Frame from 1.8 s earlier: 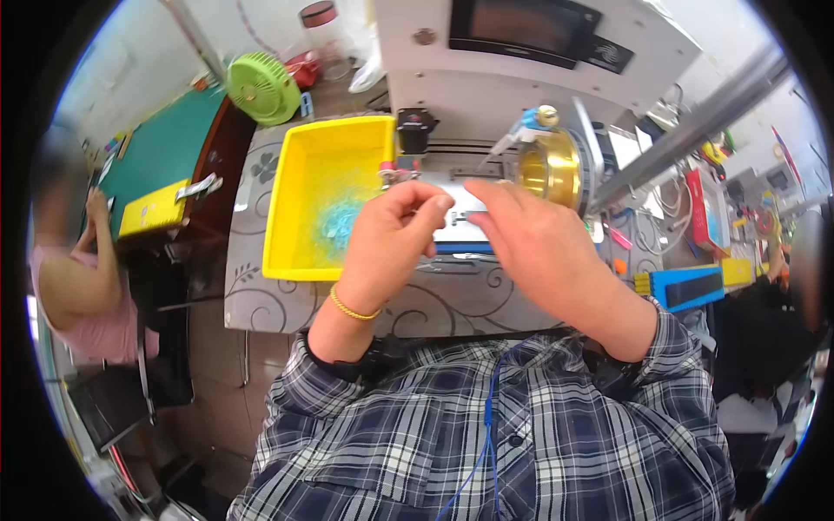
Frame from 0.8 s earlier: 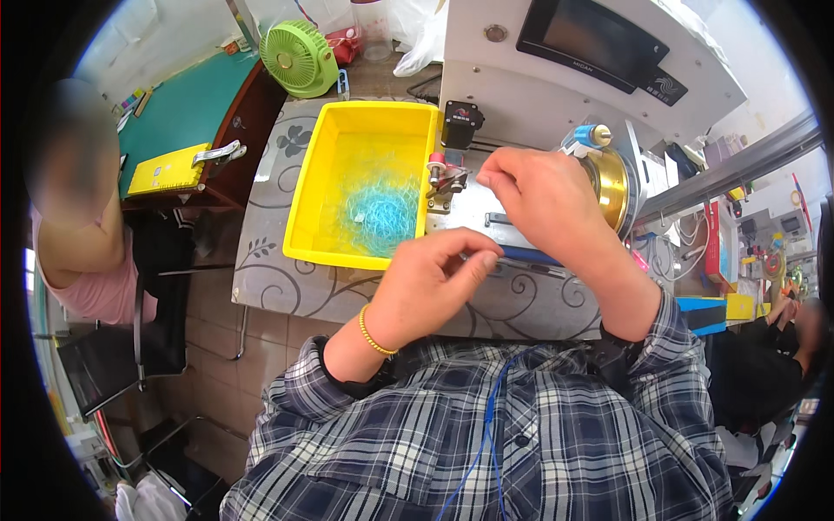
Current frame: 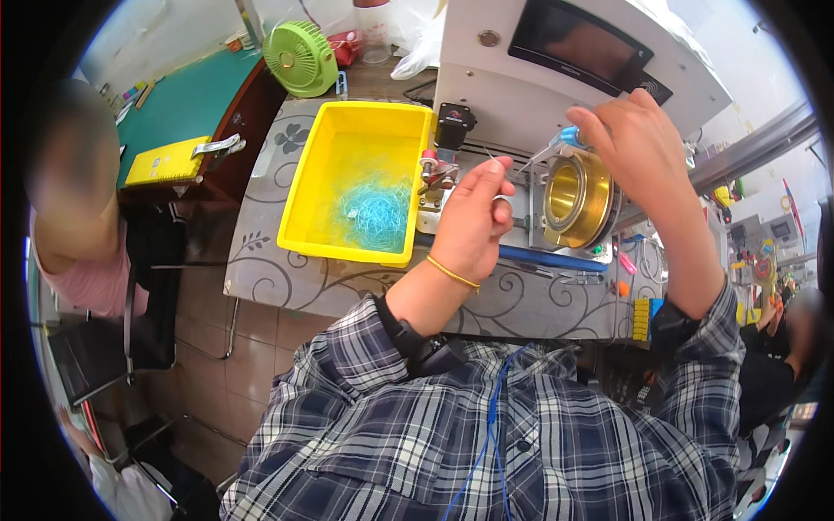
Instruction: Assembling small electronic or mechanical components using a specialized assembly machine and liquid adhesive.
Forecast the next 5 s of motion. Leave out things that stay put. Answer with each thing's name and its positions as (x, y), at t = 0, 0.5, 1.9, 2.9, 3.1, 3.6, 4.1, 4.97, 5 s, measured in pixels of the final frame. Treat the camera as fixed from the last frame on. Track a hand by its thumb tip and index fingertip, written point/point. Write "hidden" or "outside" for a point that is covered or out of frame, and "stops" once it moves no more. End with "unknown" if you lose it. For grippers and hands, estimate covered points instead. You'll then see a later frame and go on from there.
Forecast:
thin line with small hook: (495, 159) (502, 170) (453, 191) (408, 183) stops
left hand: (492, 162)/(506, 161) (503, 181)/(507, 178) (447, 182)/(463, 187) (410, 183)/(416, 191) stops
right hand: (578, 121)/(599, 128) (524, 168)/(526, 163) (484, 223)/(490, 204) unknown

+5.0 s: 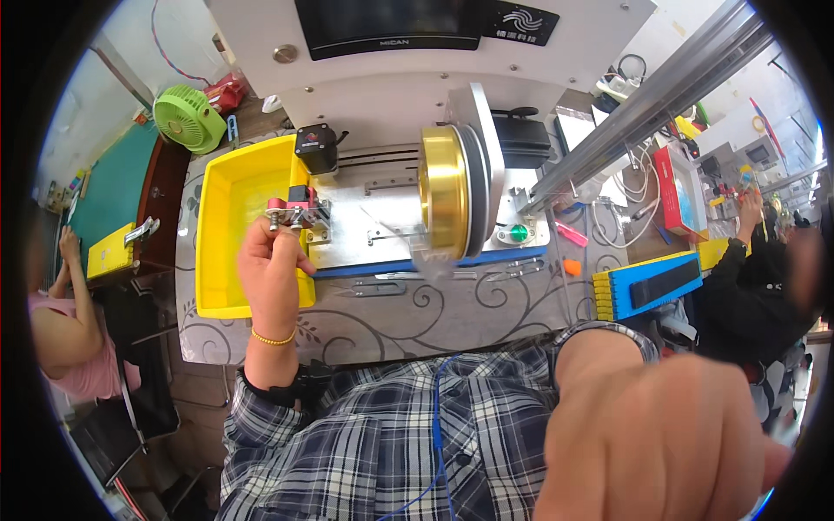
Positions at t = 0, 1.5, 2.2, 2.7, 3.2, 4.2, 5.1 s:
left hand: (288, 227)/(294, 232) (298, 226)/(302, 233) (306, 228)/(303, 241) (306, 227)/(304, 240) (307, 226)/(304, 238) (306, 228)/(305, 239) (295, 229)/(300, 234)

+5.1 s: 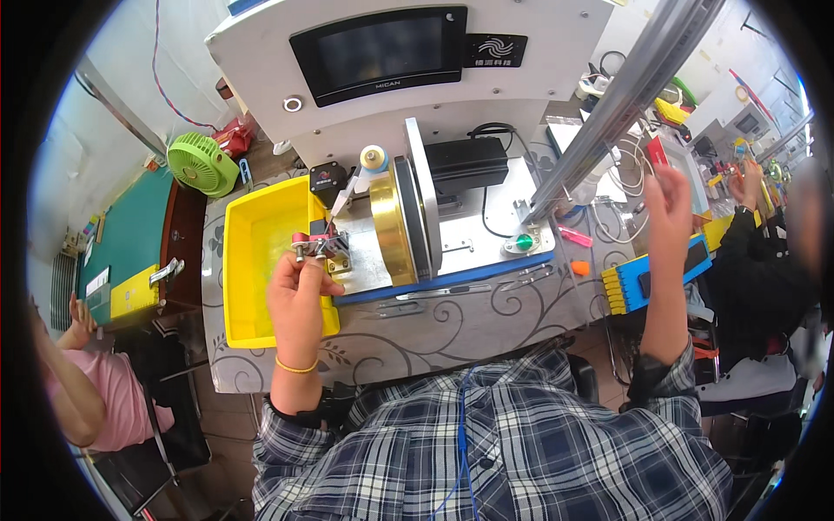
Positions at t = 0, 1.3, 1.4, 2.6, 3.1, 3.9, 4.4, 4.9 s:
white squeeze glue bottle: (603, 162) (355, 122) (357, 121) (655, 204) (644, 146) (598, 165) hidden hidden
thin line with small hook: (308, 259) (334, 272) (335, 271) (330, 272) (325, 267) (318, 259) (329, 240) (342, 217)
left hand: (314, 261)/(320, 265) (335, 286)/(328, 284) (336, 286)/(328, 282) (332, 280)/(326, 281) (312, 270)/(310, 274) (318, 270)/(315, 271) (288, 278)/(289, 279) (334, 217)/(333, 212)
right hand: (650, 179)/(654, 170) (330, 98)/(344, 110) (329, 100)/(345, 110) (686, 196)/(659, 153) (635, 152)/(649, 139) (412, 317)/(412, 311) (424, 330)/(422, 330) (404, 321)/(405, 301)

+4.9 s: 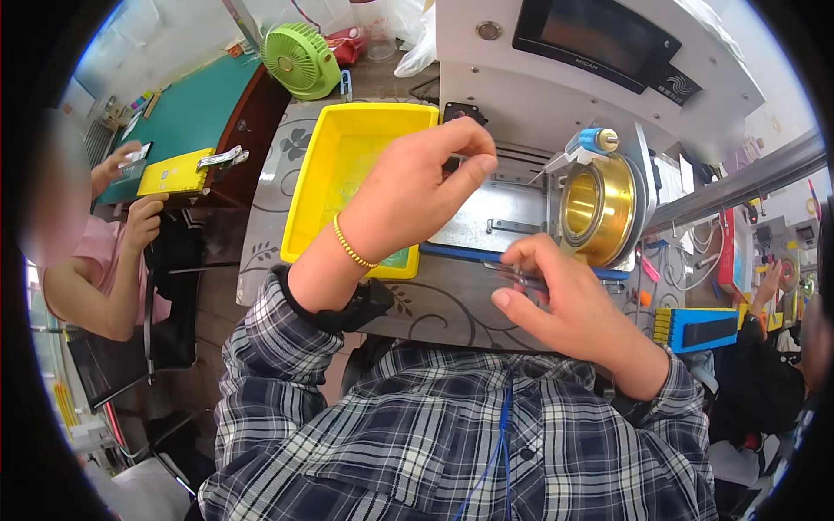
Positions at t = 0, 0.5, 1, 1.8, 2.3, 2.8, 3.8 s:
metal thread snips: (519, 276) (504, 198) (499, 190) (466, 268) (495, 277) stops
thin line with small hook: (493, 164) (497, 154) (493, 156) (484, 171) (478, 182) (510, 223) (718, 202)
left hand: (486, 160)/(482, 155) (495, 156)/(492, 154) (496, 151)/(490, 149) (361, 159)/(360, 153) (367, 178)/(361, 161) (504, 340)/(509, 328) (695, 226)/(688, 227)
right hand: (512, 289)/(516, 269) (509, 217)/(528, 209) (500, 206)/(520, 206) (480, 253)/(489, 237) (494, 190)/(500, 182) (539, 238)/(546, 229) (738, 199)/(729, 189)

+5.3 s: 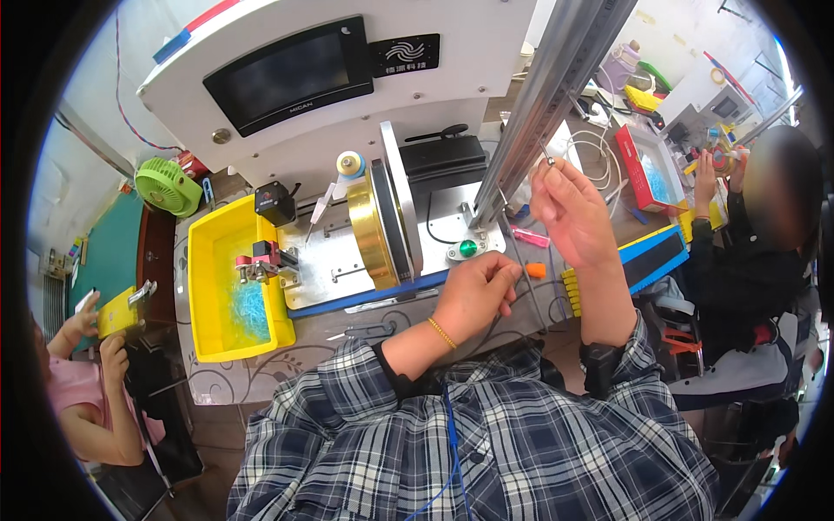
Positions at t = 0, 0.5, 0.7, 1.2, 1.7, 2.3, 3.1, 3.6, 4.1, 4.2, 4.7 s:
thin line with small hook: hidden hidden hidden (646, 264) (641, 272) (657, 260) (663, 315) (662, 369) (573, 230) (573, 213) (507, 214)
left hand: (516, 268)/(516, 278) (530, 352)/(539, 321) (554, 319)/(565, 285) (572, 298)/(593, 263) (573, 298)/(594, 264) (572, 300)/(593, 266) (578, 318)/(620, 294) (606, 344)/(636, 313) (567, 239)/(567, 238) (553, 216)/(555, 214) (506, 222)/(507, 221)
right hand: (554, 172)/(541, 173) (732, 273)/(724, 271) (763, 347)/(758, 341) (644, 265)/(646, 267) (640, 272)/(641, 272) (657, 267)/(651, 270) (691, 509)/(680, 512) (672, 375)/(672, 372) (592, 231)/(585, 222) (595, 201)/(585, 197) (553, 204)/(554, 192)

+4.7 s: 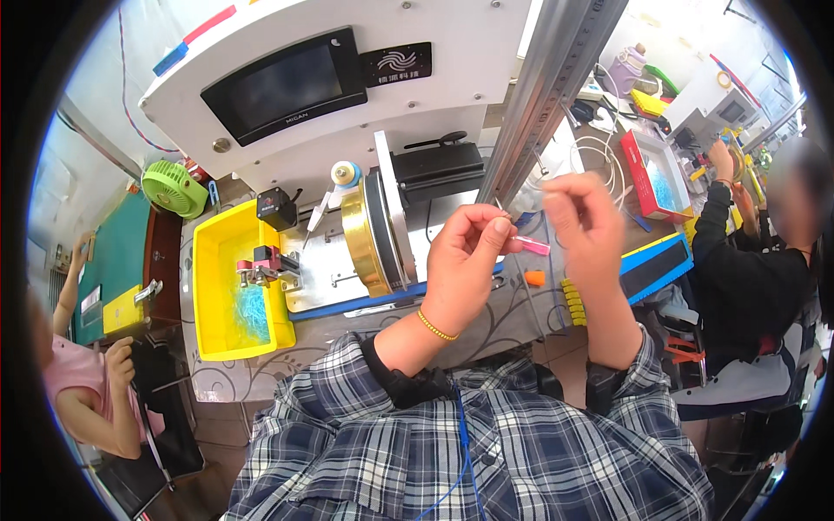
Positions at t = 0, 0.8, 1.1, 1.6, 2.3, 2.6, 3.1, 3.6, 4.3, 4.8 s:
thin line with small hook: (502, 211) (496, 260) (463, 259) (369, 229) (366, 242) (321, 284) (295, 258) (304, 259) (330, 224) (337, 263)
left hand: (501, 219)/(502, 218) (482, 259)/(483, 262) (404, 311)/(406, 311) (369, 236)/(382, 222) (359, 252)/(360, 244) (308, 287)/(315, 280) (326, 310)/(333, 312) (368, 312)/(379, 316) (329, 232)/(343, 224) (336, 262)/(364, 251)
right hand: (547, 198)/(547, 187) (559, 188)/(534, 177) (536, 208)/(521, 202) (433, 222)/(424, 221) (453, 216)/(433, 219) (330, 337)/(313, 306) (294, 253)/(307, 249) (301, 255)/(310, 246) (301, 213)/(306, 198) (347, 270)/(337, 262)

